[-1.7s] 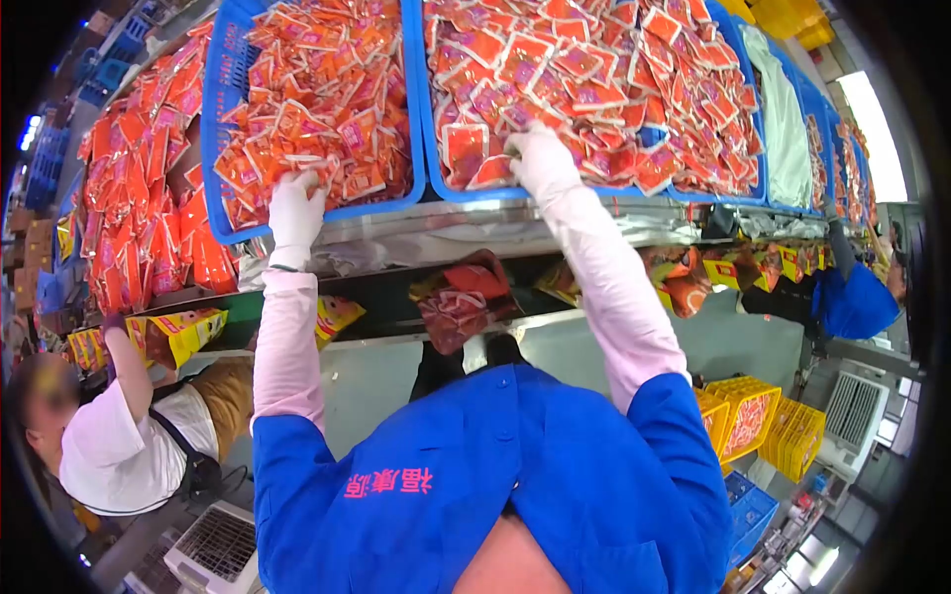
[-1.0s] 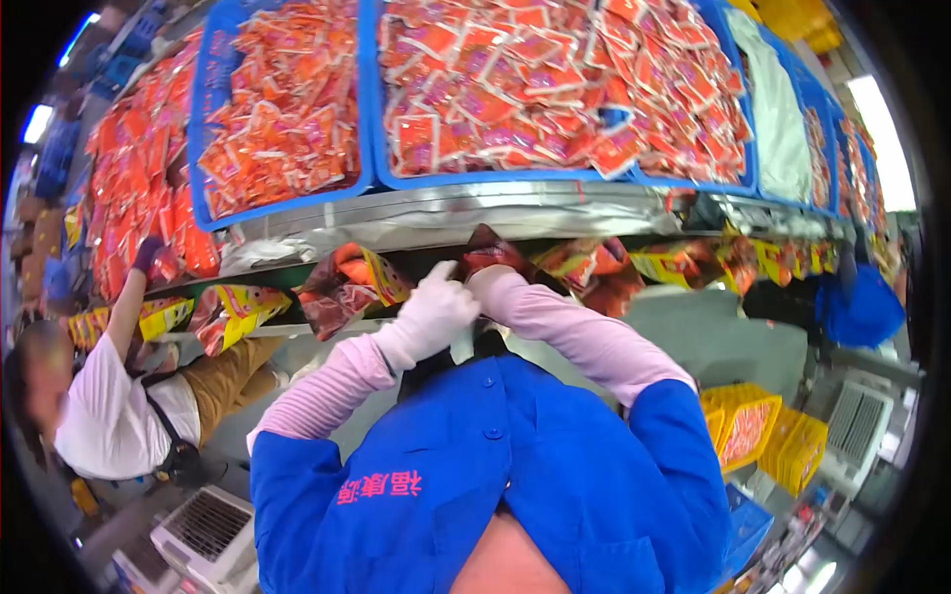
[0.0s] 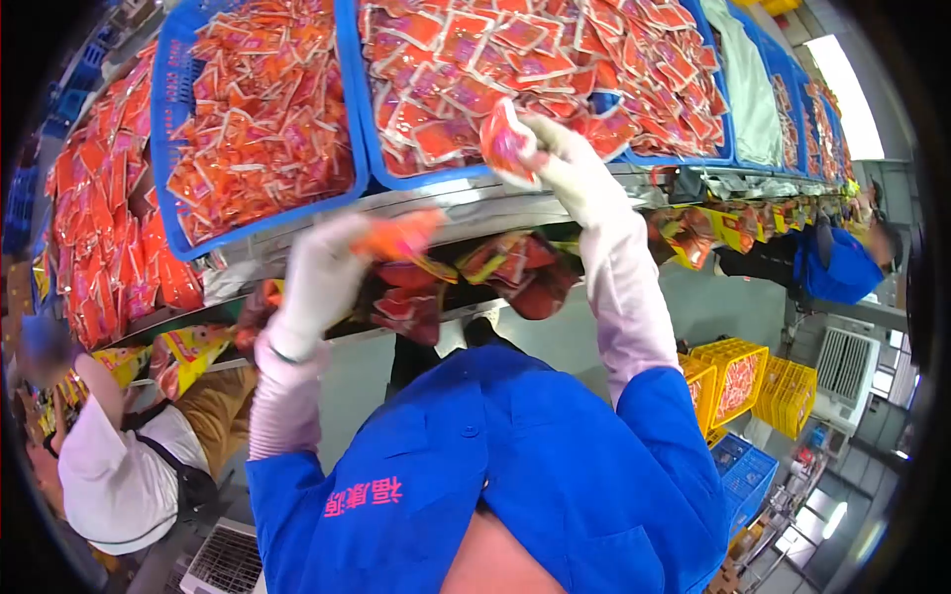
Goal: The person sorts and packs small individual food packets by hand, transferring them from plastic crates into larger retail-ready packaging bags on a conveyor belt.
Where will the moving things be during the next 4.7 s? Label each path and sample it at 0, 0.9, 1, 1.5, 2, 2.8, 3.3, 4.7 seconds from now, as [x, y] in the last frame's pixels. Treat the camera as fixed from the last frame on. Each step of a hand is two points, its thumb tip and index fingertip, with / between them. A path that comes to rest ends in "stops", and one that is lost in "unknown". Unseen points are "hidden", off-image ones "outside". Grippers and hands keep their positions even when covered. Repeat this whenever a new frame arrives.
red white-edged packet: [443, 141] [443, 141] [436, 140] [580, 195] hidden hidden hidden hidden
left hand: [365, 250]/[388, 228] [311, 148]/[308, 132] [310, 126]/[299, 113] [507, 286]/[524, 282] [463, 319]/[460, 317] [474, 297]/[486, 291] [455, 329]/[451, 328] [477, 314]/[474, 317]
right hand: [518, 153]/[506, 123] [461, 155]/[440, 124] [460, 148]/[445, 118] [571, 213]/[555, 192] [462, 293]/[463, 291] [536, 176]/[519, 151] [453, 294]/[454, 286] [477, 301]/[478, 293]

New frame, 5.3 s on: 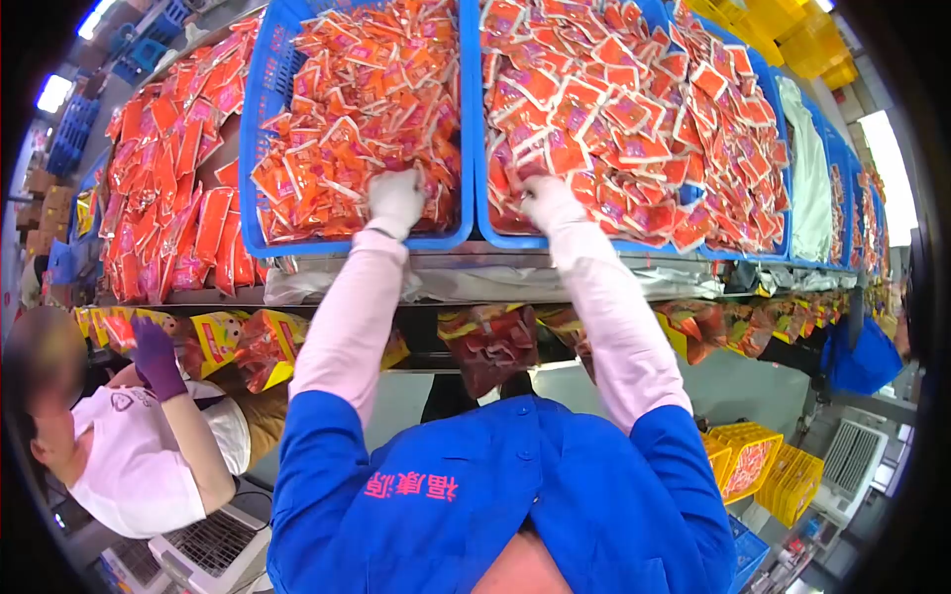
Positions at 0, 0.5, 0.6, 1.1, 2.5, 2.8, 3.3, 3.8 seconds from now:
red white-edged packet: [523, 190] [623, 282] [545, 349] hidden hidden hidden hidden hidden
red white-edged packet: hidden [593, 287] [572, 265] [572, 265] hidden hidden hidden hidden
red white-edged packet: hidden hidden hidden hidden hidden [622, 186] [613, 230] hidden
left hand: [422, 194]/[412, 187] [555, 382]/[566, 359] [536, 389]/[544, 352] [482, 323]/[477, 314] [503, 374]/[500, 368] [394, 192]/[384, 184] [541, 361]/[551, 349] [511, 381]/[506, 382]
right hand: [519, 197]/[524, 192] [627, 311]/[618, 296] [569, 362]/[559, 354] [535, 323]/[528, 308] [504, 371]/[501, 365] [603, 203]/[614, 192] [638, 224]/[632, 221] [517, 363]/[520, 358]

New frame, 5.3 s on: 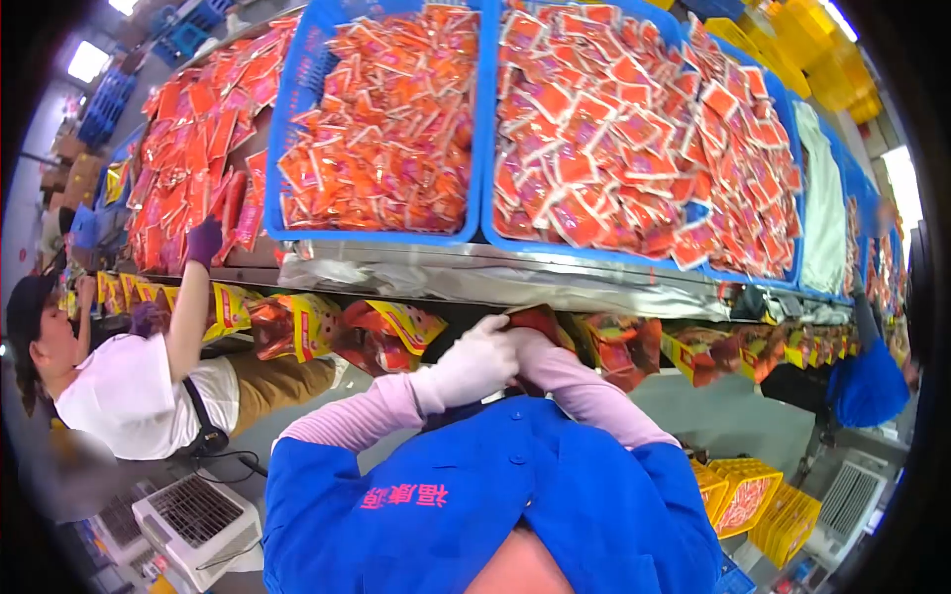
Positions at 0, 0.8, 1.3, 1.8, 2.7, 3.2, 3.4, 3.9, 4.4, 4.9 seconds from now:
red white-edged packet: [575, 220] [681, 294] hidden hidden hidden hidden hidden hidden hidden hidden
red white-edged packet: hidden hidden hidden hidden hidden [470, 330] [493, 298] [575, 353] hidden hidden
left hand: [504, 372]/[504, 372] [528, 303]/[531, 304] [503, 377]/[500, 378] [426, 168]/[418, 165] [492, 378]/[498, 373] [423, 230]/[422, 226] [418, 204]/[419, 201] [523, 376]/[535, 368] [484, 347]/[479, 332] [391, 199]/[395, 187]
right hand: [507, 360]/[511, 356] [671, 277]/[670, 253] [494, 360]/[495, 355] [582, 184]/[580, 184] [528, 372]/[521, 363] [478, 328]/[468, 322] [497, 302]/[491, 287] [592, 357]/[574, 336] [479, 354]/[486, 350] [587, 200]/[589, 199]

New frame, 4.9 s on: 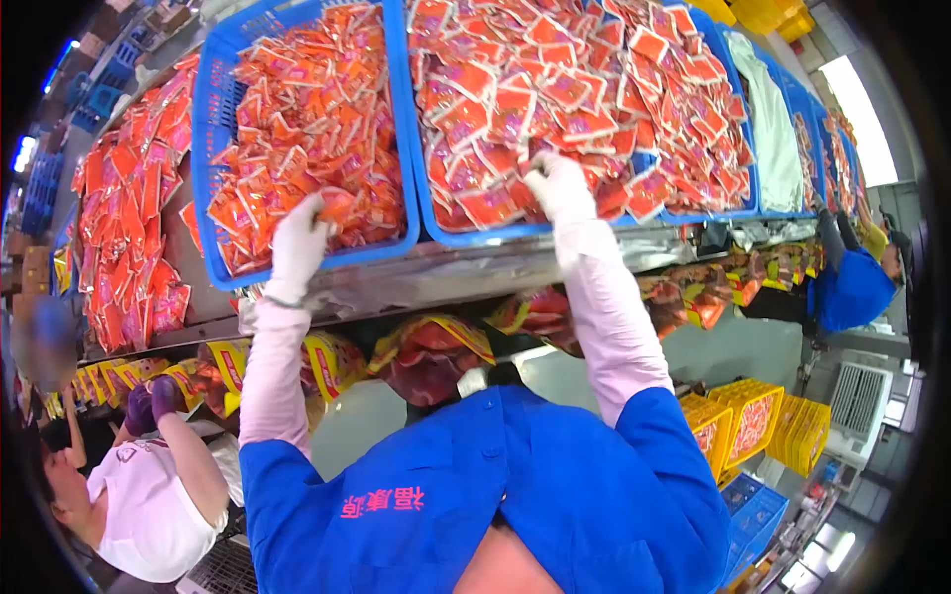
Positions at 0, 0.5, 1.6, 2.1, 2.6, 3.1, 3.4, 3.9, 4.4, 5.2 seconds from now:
red white-edged packet: hidden hidden hidden [518, 203] [515, 196] [499, 363] hidden hidden hidden hidden
red white-edged packet: hidden hidden hidden hidden hidden [526, 200] [526, 200] [517, 193] [486, 334] hidden
left hand: [326, 222]/[327, 208] [496, 358]/[492, 354] [497, 339]/[502, 331] [474, 377]/[472, 372] [381, 214]/[370, 210] [511, 362]/[503, 339] [459, 375]/[456, 375] [377, 207]/[362, 185] [484, 368]/[475, 353] [384, 211]/[375, 208]
right hand: [527, 174]/[530, 173] [530, 357]/[534, 353] [617, 281]/[627, 234] [474, 346]/[478, 341] [538, 191]/[545, 185] [526, 350]/[522, 343] [456, 357]/[450, 349] [532, 212]/[547, 179] [504, 347]/[499, 334] [503, 200]/[509, 189]

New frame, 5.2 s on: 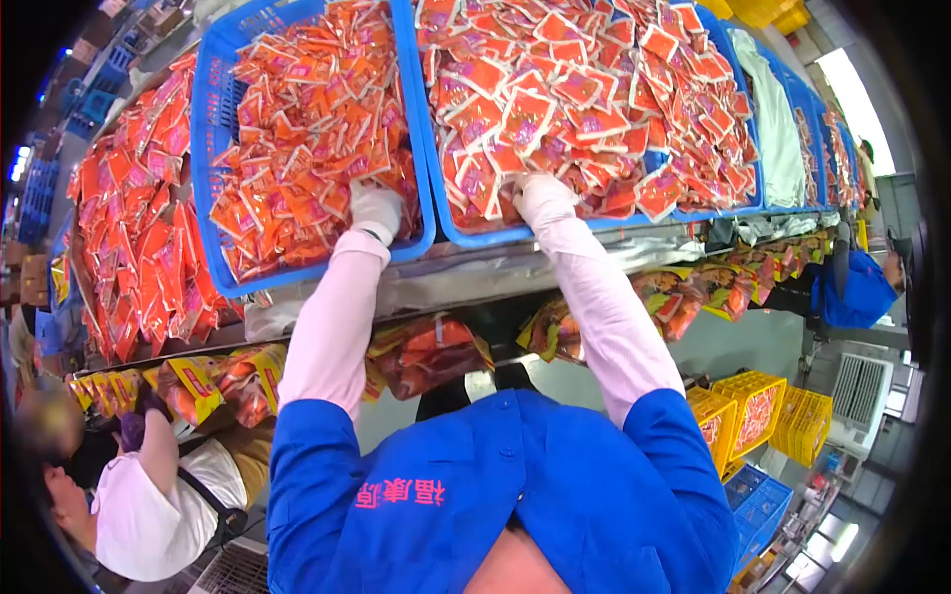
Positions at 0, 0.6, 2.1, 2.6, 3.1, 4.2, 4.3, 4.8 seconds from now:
small orange packet: hidden hidden hidden hidden [386, 219] [441, 348] [456, 347] hidden
red white-edged packet: hidden hidden hidden hidden hidden [528, 123] [526, 118] [544, 300]
left hand: [394, 212]/[384, 208] [534, 376]/[539, 363] [509, 374]/[504, 362] [397, 238]/[388, 235] [373, 230]/[374, 214] [432, 344]/[429, 330] [447, 337]/[449, 329] [496, 390]/[497, 373]
right hand: [517, 199]/[523, 188] [569, 199]/[565, 193] [545, 344]/[545, 336] [475, 256]/[473, 254] [546, 184]/[550, 164] [523, 156]/[528, 114] [526, 121]/[538, 89] [546, 314]/[517, 299]

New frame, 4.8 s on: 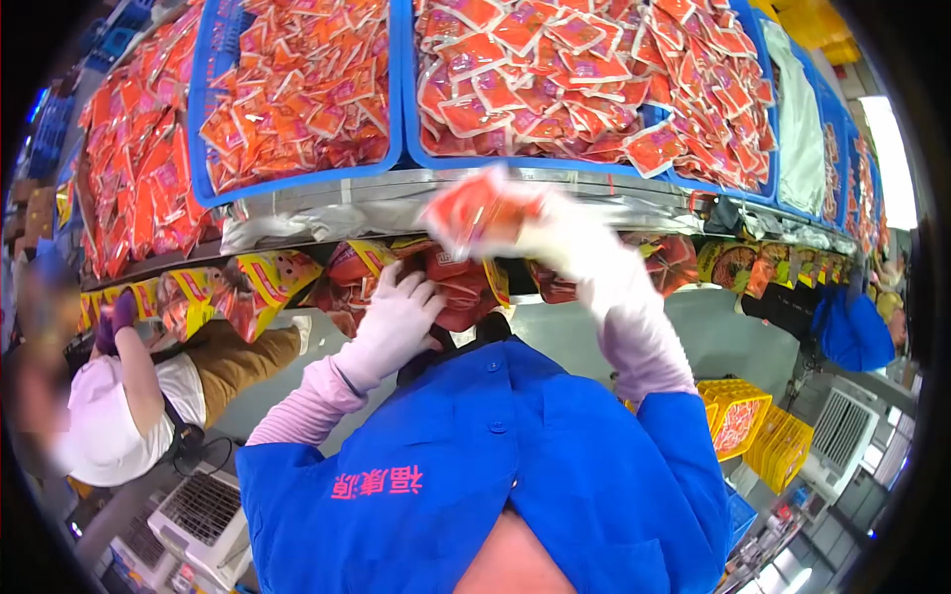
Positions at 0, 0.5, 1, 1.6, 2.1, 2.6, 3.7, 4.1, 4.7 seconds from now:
red white-edged packet: hidden hidden hidden hidden [492, 101] [408, 273] hidden hidden hidden
left hand: [436, 319]/[440, 301] [382, 280]/[383, 270] [310, 115]/[315, 108] [410, 320]/[404, 316] [317, 136]/[313, 131] [413, 310]/[406, 291] [483, 301]/[479, 281] [469, 305]/[465, 308] [306, 133]/[304, 127]
right hand: [478, 226]/[451, 209] [422, 279]/[431, 267] [518, 199]/[516, 173] [418, 293]/[422, 289] [484, 120]/[497, 105] [435, 285]/[429, 276] [599, 167]/[579, 150] [476, 283]/[480, 283] [469, 128]/[472, 103]

